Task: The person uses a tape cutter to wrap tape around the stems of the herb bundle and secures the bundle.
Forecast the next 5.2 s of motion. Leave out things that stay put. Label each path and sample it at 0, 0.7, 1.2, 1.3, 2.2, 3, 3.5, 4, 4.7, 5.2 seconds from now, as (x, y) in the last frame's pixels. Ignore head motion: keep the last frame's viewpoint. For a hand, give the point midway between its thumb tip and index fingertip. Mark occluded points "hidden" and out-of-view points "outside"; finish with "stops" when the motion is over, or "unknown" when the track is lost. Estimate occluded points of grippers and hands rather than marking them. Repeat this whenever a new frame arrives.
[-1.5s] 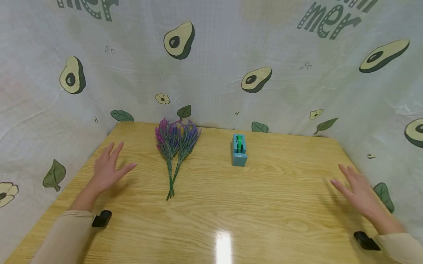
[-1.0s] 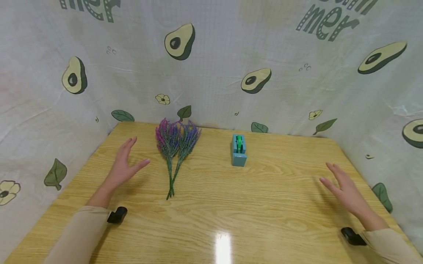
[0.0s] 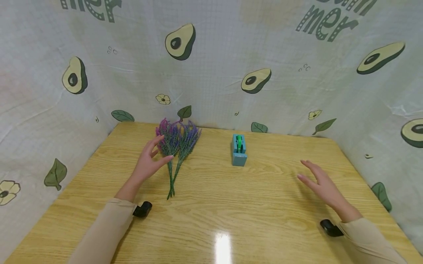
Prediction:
left hand: (166, 147) (184, 147) (197, 148) (200, 148) (216, 148) (230, 151) (238, 153) stops
right hand: (305, 169) (290, 166) unknown

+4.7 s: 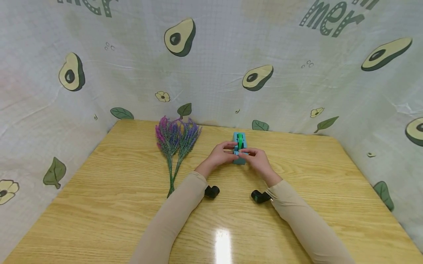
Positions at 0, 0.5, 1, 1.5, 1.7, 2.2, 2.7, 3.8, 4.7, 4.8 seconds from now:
strip of clear tape: hidden hidden hidden (241, 155) (242, 157) (245, 165) (245, 174) (245, 189) stops
left hand: (240, 151) (240, 151) (240, 151) (240, 151) (240, 151) (240, 151) (240, 151) (240, 150) (216, 149) (212, 149)
right hand: (241, 153) (241, 151) (243, 150) (244, 156) (244, 158) (247, 169) (247, 179) (248, 194) stops

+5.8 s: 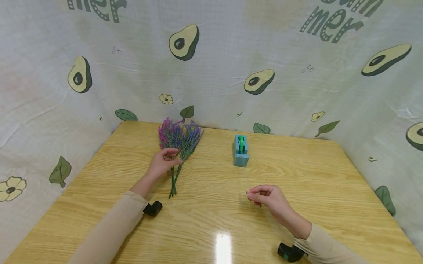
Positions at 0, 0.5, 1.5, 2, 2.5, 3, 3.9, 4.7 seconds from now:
artificial lavender bundle: (179, 147) (179, 148) (187, 147) (185, 145) (184, 144) (185, 146) (197, 174) (239, 192)
strip of clear tape: (247, 192) (246, 192) (246, 192) (247, 190) (247, 188) (248, 184) (255, 173) (257, 172)
left hand: (178, 156) (172, 162) (176, 164) (165, 160) (160, 160) (155, 163) (155, 179) (197, 185)

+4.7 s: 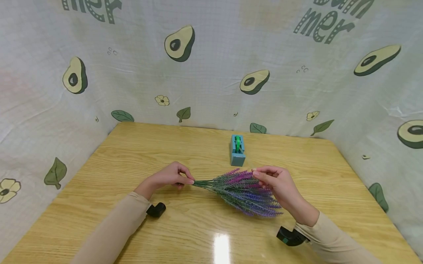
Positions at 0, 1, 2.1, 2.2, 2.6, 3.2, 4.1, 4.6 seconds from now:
artificial lavender bundle: (235, 190) (276, 175) (283, 186) (282, 185) (287, 188) (292, 185) stops
strip of clear tape: (252, 171) (250, 172) (243, 175) (244, 176) (243, 178) (240, 183) (239, 186) (238, 191)
left hand: (193, 185) (231, 178) (234, 182) (233, 180) (237, 181) (241, 180) stops
right hand: (256, 174) (252, 175) (246, 178) (246, 178) (245, 180) (243, 188) (240, 192) (241, 196)

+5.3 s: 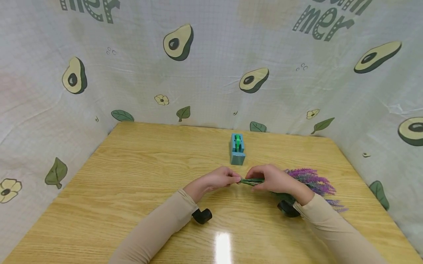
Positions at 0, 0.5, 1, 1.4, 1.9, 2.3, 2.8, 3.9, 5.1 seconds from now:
artificial lavender bundle: (295, 188) (295, 187) (296, 186) (295, 185) (295, 185) (294, 184) (294, 184) (294, 187) (294, 178)
left hand: (243, 182) (244, 182) (244, 182) (244, 181) (242, 173) (238, 172) (238, 174) (237, 177) (233, 177)

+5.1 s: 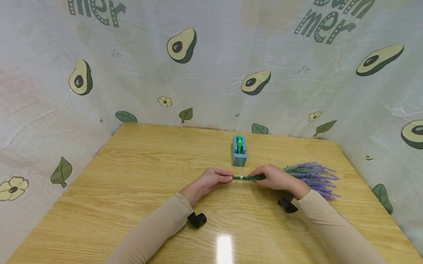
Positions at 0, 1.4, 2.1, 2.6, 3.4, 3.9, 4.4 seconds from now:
artificial lavender bundle: (295, 180) (292, 179) (294, 177) (293, 180) (293, 175) (291, 172) (290, 171)
strip of clear tape: (241, 177) (240, 173) (240, 172) (240, 169) (240, 167) stops
left hand: (234, 178) (232, 172) (232, 171) (233, 166) (233, 165) stops
right hand: (254, 182) (253, 179) (254, 177) (252, 175) (252, 172) (253, 170) (250, 169)

